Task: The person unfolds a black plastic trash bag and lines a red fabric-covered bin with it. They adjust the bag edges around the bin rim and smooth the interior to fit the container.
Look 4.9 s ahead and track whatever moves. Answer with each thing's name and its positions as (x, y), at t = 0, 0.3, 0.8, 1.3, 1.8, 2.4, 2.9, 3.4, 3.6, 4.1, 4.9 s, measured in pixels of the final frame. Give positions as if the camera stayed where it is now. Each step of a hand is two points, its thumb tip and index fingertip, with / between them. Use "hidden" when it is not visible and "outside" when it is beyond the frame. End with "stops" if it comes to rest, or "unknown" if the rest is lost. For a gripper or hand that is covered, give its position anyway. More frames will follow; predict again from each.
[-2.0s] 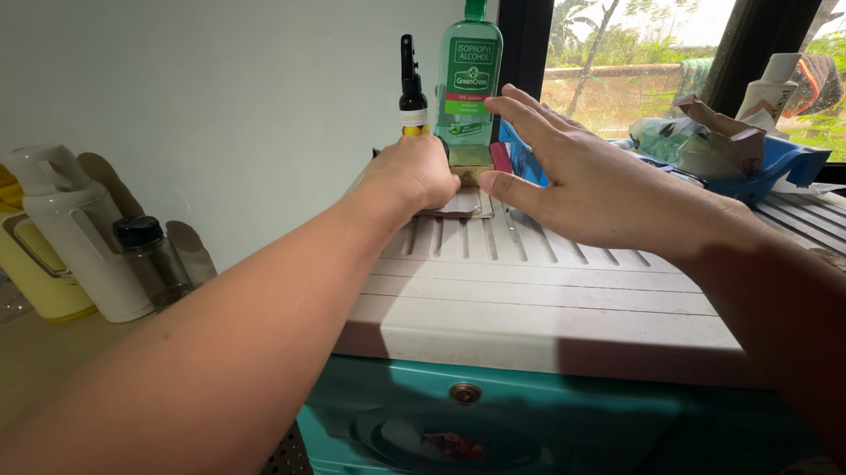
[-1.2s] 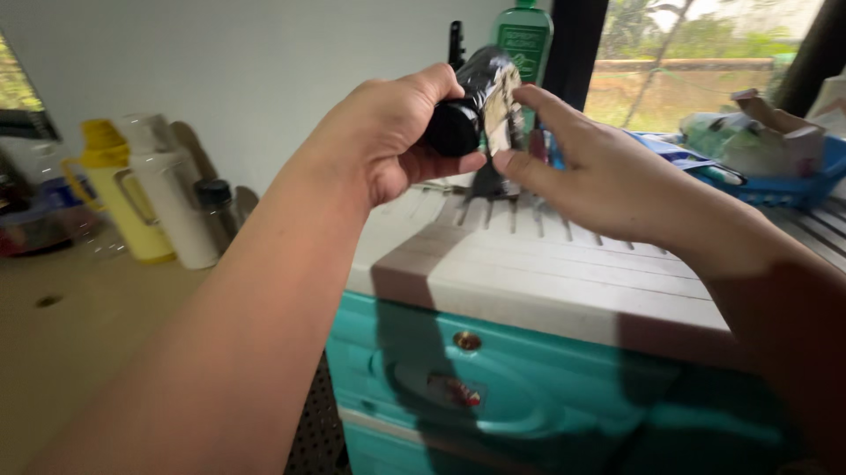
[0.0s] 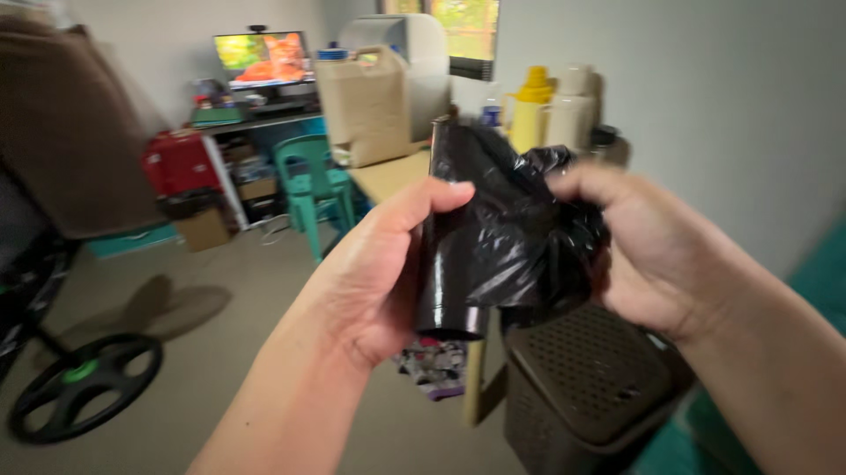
roll of black trash bags: (456, 231) (315, 211) (211, 223) (129, 188) (121, 154) (140, 114) (153, 113) (154, 103) (156, 99) stops
empty black trash bag: (555, 237) (415, 211) (300, 207) (219, 175) (185, 144) (197, 112) (194, 103) (193, 101) (196, 100) (196, 93) (188, 101)
left hand: (462, 186)/(485, 202) (324, 166)/(358, 175) (213, 206)/(238, 208) (122, 169)/(146, 177) (122, 142)/(141, 149) (133, 98)/(151, 105) (152, 99)/(164, 108) (156, 90)/(168, 99) (157, 87)/(167, 93) (165, 85)/(173, 92) (165, 88)/(166, 91)
right hand: (546, 178)/(507, 180) (355, 164)/(352, 173) (285, 173)/(274, 182) (211, 170)/(212, 168) (164, 122)/(163, 134) (191, 108)/(188, 104) (183, 97)/(182, 101) (180, 91)/(183, 100) (188, 91)/(186, 98) (180, 80)/(184, 92) (176, 91)/(179, 97)

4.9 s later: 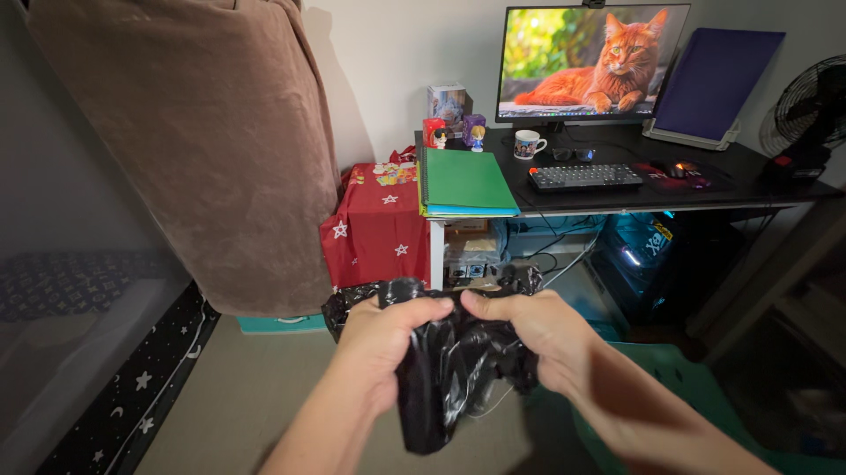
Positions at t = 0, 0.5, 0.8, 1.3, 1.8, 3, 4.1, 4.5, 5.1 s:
roll of black trash bags: (418, 367) (424, 350) (431, 362) (429, 373) (490, 343) (431, 312) (738, 274) (680, 214) (467, 180)
empty black trash bag: (500, 346) (489, 337) (485, 341) (492, 339) (522, 279) (501, 388) (798, 377) (735, 301) (515, 244)
left hand: (443, 306)/(436, 296) (448, 301)/(439, 296) (442, 304)/(432, 300) (441, 296)/(442, 299) (452, 256)/(492, 256) (415, 262)/(427, 266) (542, 233)/(550, 240) (592, 214)/(600, 228) (464, 184)/(472, 205)
right hand: (468, 300)/(465, 304) (460, 296)/(456, 293) (459, 301)/(455, 303) (470, 289)/(458, 296) (508, 256)/(511, 251) (469, 305)/(457, 346) (787, 301)/(772, 337) (718, 235)/(705, 262) (498, 201)/(491, 212)

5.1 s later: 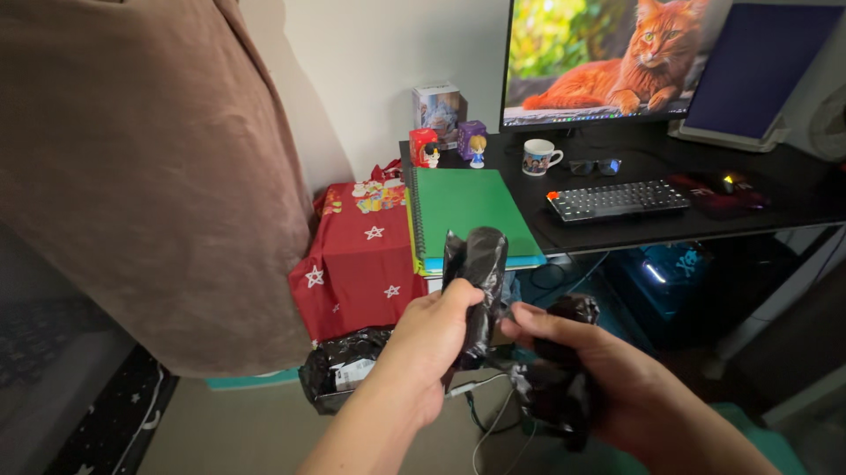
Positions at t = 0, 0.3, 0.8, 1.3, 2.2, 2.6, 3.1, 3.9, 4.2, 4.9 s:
roll of black trash bags: (478, 290) (458, 279) (383, 211) (356, 232) (371, 230) (373, 223) (361, 219) (361, 219) (361, 219) hidden
empty black trash bag: (555, 383) (503, 320) (448, 247) (416, 276) (388, 278) (379, 279) (372, 284) (357, 322) (358, 333) (361, 361)
left hand: (473, 289)/(485, 312) (446, 263)/(465, 289) (374, 209)/(381, 224) (355, 230)/(356, 237) (377, 231)/(371, 236) (373, 225)/(363, 232) (370, 271)/(379, 273) (337, 294)/(340, 295) (331, 305)/(330, 308) (292, 326)/(294, 332)
right hand: (526, 314)/(512, 318) (478, 265)/(468, 290) (424, 206)/(418, 231) (408, 246)/(405, 259) (387, 258)/(382, 266) (385, 261)/(385, 267) (388, 272)/(385, 277) (402, 311)/(405, 325) (409, 328)/(414, 338) (433, 361)/(460, 372)

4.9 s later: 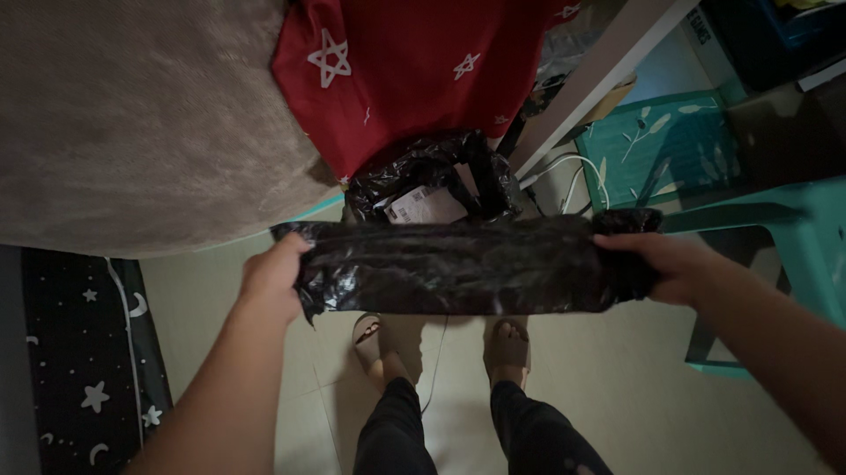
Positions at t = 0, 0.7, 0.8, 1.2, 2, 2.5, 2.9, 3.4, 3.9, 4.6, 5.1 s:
empty black trash bag: (456, 268) (452, 313) (459, 305) (479, 268) (513, 288) (531, 304) (518, 298) (533, 312) (541, 313) (524, 309) (517, 334)
left hand: (305, 242)/(311, 248) (310, 280)/(274, 272) (363, 273)/(327, 249) (461, 274)/(453, 271) (433, 267)/(435, 288) (490, 306)/(486, 319) (437, 293)/(464, 289) (441, 278)/(463, 276) (496, 295)/(442, 267) (472, 362)/(451, 304) (483, 291)/(484, 283)
right hand: (593, 243)/(616, 241) (588, 245)/(593, 253) (553, 236)/(549, 247) (510, 256)/(502, 263) (556, 265)/(548, 282) (550, 289)/(541, 287) (570, 270)/(566, 282) (566, 269)/(568, 284) (554, 274)/(555, 292) (572, 261)/(558, 257) (540, 341)/(504, 279)

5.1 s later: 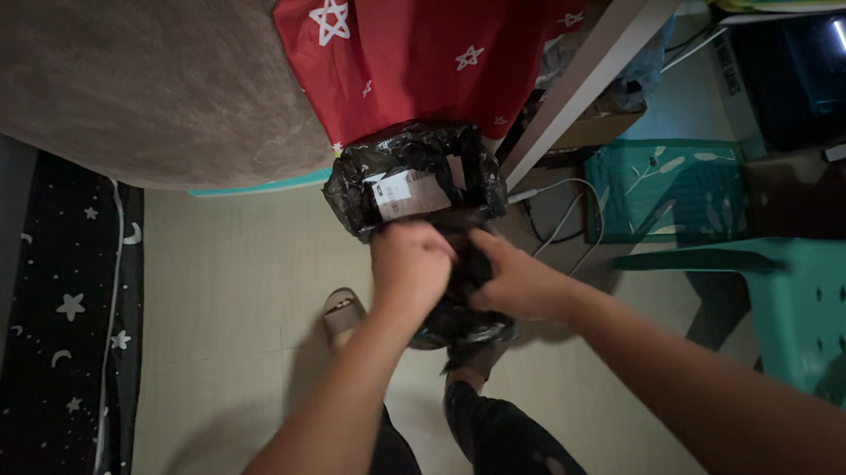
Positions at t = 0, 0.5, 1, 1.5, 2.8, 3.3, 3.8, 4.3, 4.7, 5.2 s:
empty black trash bag: (459, 297) (410, 262) (393, 288) (361, 285) (379, 257) (383, 258) (411, 241) (408, 207) (477, 263) (464, 251)
black bin liner with paper trash: (414, 178) (414, 178) (414, 178) (414, 178) (416, 151) (420, 154) (404, 132) (419, 117) (408, 149) (398, 149)
left hand: (437, 250)/(439, 245) (392, 253)/(377, 234) (354, 266)/(349, 242) (354, 266)/(342, 228) (353, 202)/(342, 208) (362, 204)/(350, 215) (399, 176)/(391, 180) (327, 113)/(344, 129) (330, 176)/(322, 184) (342, 192)/(344, 196)
right hand: (477, 304)/(459, 246) (487, 244)/(505, 156) (503, 269)/(458, 219) (465, 184)/(458, 181) (490, 182)/(493, 188) (499, 183)/(512, 194) (445, 158)/(445, 146) (463, 200)/(437, 160) (487, 221)/(461, 171) (484, 208)/(461, 160)

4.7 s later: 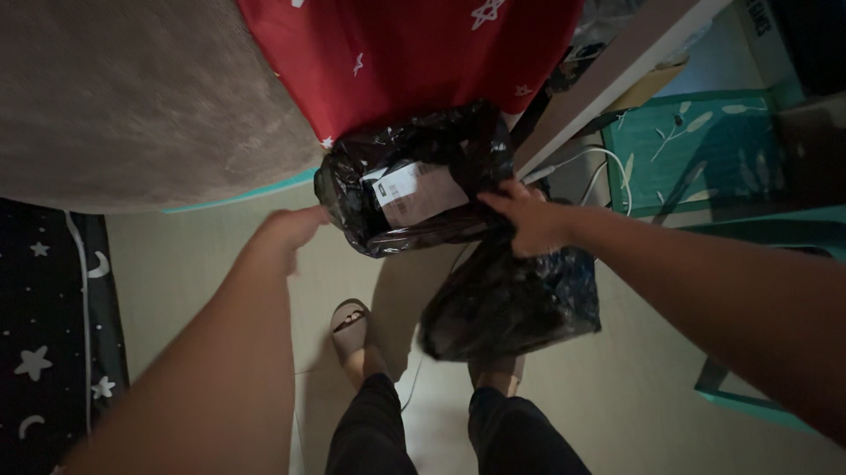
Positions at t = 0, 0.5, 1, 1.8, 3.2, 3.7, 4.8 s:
empty black trash bag: (513, 301) (496, 288) (461, 289) (450, 287) (461, 283) (460, 299) (468, 344)
black bin liner with paper trash: (415, 179) (406, 182) (410, 168) (430, 167) (463, 178) (479, 179) (508, 178)
left hand: (328, 216)/(320, 226) (344, 232)/(347, 235) (379, 165)/(376, 166) (340, 123)/(322, 136) (436, 150)/(439, 140) (447, 142)/(448, 133) (434, 103)/(432, 87)
right hand: (518, 250)/(479, 194) (514, 235)/(478, 181) (487, 239)/(422, 191) (476, 242)/(428, 195) (503, 210)/(479, 169) (518, 238)/(496, 205) (507, 303)/(503, 285)

